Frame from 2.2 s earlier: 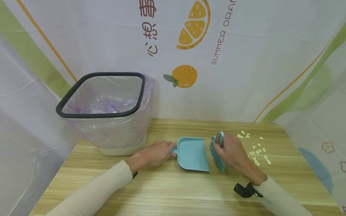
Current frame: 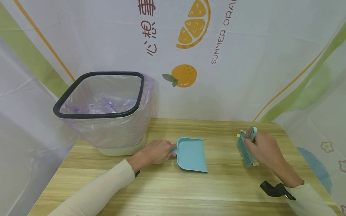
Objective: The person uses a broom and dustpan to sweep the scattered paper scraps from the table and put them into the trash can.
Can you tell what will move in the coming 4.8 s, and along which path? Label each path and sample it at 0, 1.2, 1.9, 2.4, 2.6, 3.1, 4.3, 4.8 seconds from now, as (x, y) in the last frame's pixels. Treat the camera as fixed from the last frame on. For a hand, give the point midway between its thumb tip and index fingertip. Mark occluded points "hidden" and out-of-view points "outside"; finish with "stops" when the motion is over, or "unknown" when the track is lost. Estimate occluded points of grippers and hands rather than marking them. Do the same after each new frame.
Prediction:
light blue hand brush: (247, 149) (272, 153) (260, 153) (250, 151) (246, 150) (238, 149) (223, 148) (228, 151)
pile of yellow paper scraps: hidden (254, 155) (251, 155) (242, 155) (238, 154) (231, 154) (216, 153) (216, 154)
right hand: (245, 137) (270, 143) (260, 142) (250, 140) (246, 140) (237, 140) (221, 137) (226, 141)

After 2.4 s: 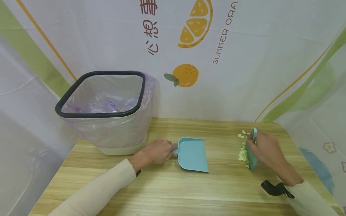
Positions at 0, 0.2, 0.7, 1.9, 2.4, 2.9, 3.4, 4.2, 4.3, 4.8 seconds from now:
light blue hand brush: (251, 151) (247, 151) (240, 149) (225, 148) (229, 151) (224, 146) (221, 143) (229, 150) (228, 150) (222, 145)
pile of yellow paper scraps: (243, 155) (240, 154) (233, 154) (217, 154) (217, 154) (216, 153) stops
right hand: (251, 141) (247, 140) (238, 140) (223, 138) (228, 141) (223, 136) (217, 137) (228, 140) (227, 140) (224, 136)

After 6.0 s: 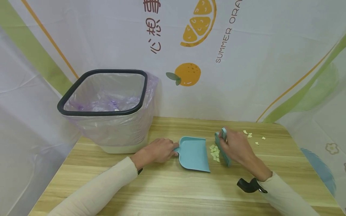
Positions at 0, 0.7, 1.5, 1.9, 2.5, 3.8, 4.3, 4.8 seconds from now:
light blue hand brush: (222, 148) (211, 147) (221, 149) (206, 149) (213, 147) (198, 148) (212, 148) (220, 151)
pile of yellow paper scraps: (215, 152) (206, 154) (204, 153) (197, 151) (190, 152) stops
right hand: (220, 139) (208, 138) (218, 140) (204, 140) (210, 138) (195, 138) (210, 137) (218, 139)

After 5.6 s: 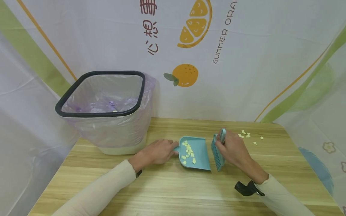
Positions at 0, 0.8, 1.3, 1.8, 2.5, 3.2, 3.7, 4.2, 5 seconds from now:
light blue dustpan: (194, 153) (190, 147) (188, 144) (188, 143) (189, 137) (191, 133) (194, 129) (190, 119) (155, 98)
pile of yellow paper scraps: (188, 152) (185, 146) (182, 144) (183, 143) (183, 137) (185, 133) (186, 130) (183, 120) (150, 100)
left hand: (175, 151) (172, 145) (169, 144) (169, 141) (170, 136) (169, 133) (169, 130) (163, 120) (128, 102)

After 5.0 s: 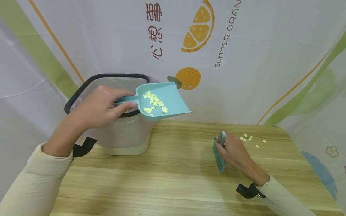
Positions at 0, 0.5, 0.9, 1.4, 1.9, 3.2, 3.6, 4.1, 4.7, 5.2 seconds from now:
light blue dustpan: (159, 100) (131, 95) (112, 93) (107, 90) (109, 85) (160, 99) (178, 109) (192, 122) (195, 138) (193, 145)
pile of yellow paper scraps: (154, 102) (127, 98) (109, 96) (104, 96) hidden hidden hidden hidden hidden hidden
left hand: (133, 104) (103, 98) (84, 96) (80, 92) (84, 86) (133, 102) (151, 110) (162, 122) (170, 138) (171, 145)

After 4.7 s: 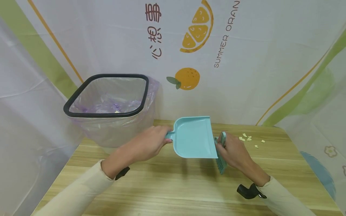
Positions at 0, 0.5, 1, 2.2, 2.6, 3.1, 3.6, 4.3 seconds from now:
light blue dustpan: (194, 137) (192, 145) (192, 152) (190, 153) stops
light blue hand brush: (221, 155) (219, 154) (220, 154) (223, 151) (243, 139) (261, 129) (254, 131) (234, 137)
small cluster of yellow paper scraps: (246, 137) (246, 137) (246, 137) (246, 137) (246, 137) (246, 137) (245, 138) (233, 142)
left hand: (169, 138) (170, 145) (172, 150) (172, 152) stops
right hand: (217, 143) (217, 143) (217, 143) (221, 140) (241, 131) (262, 127) (254, 130) (233, 136)

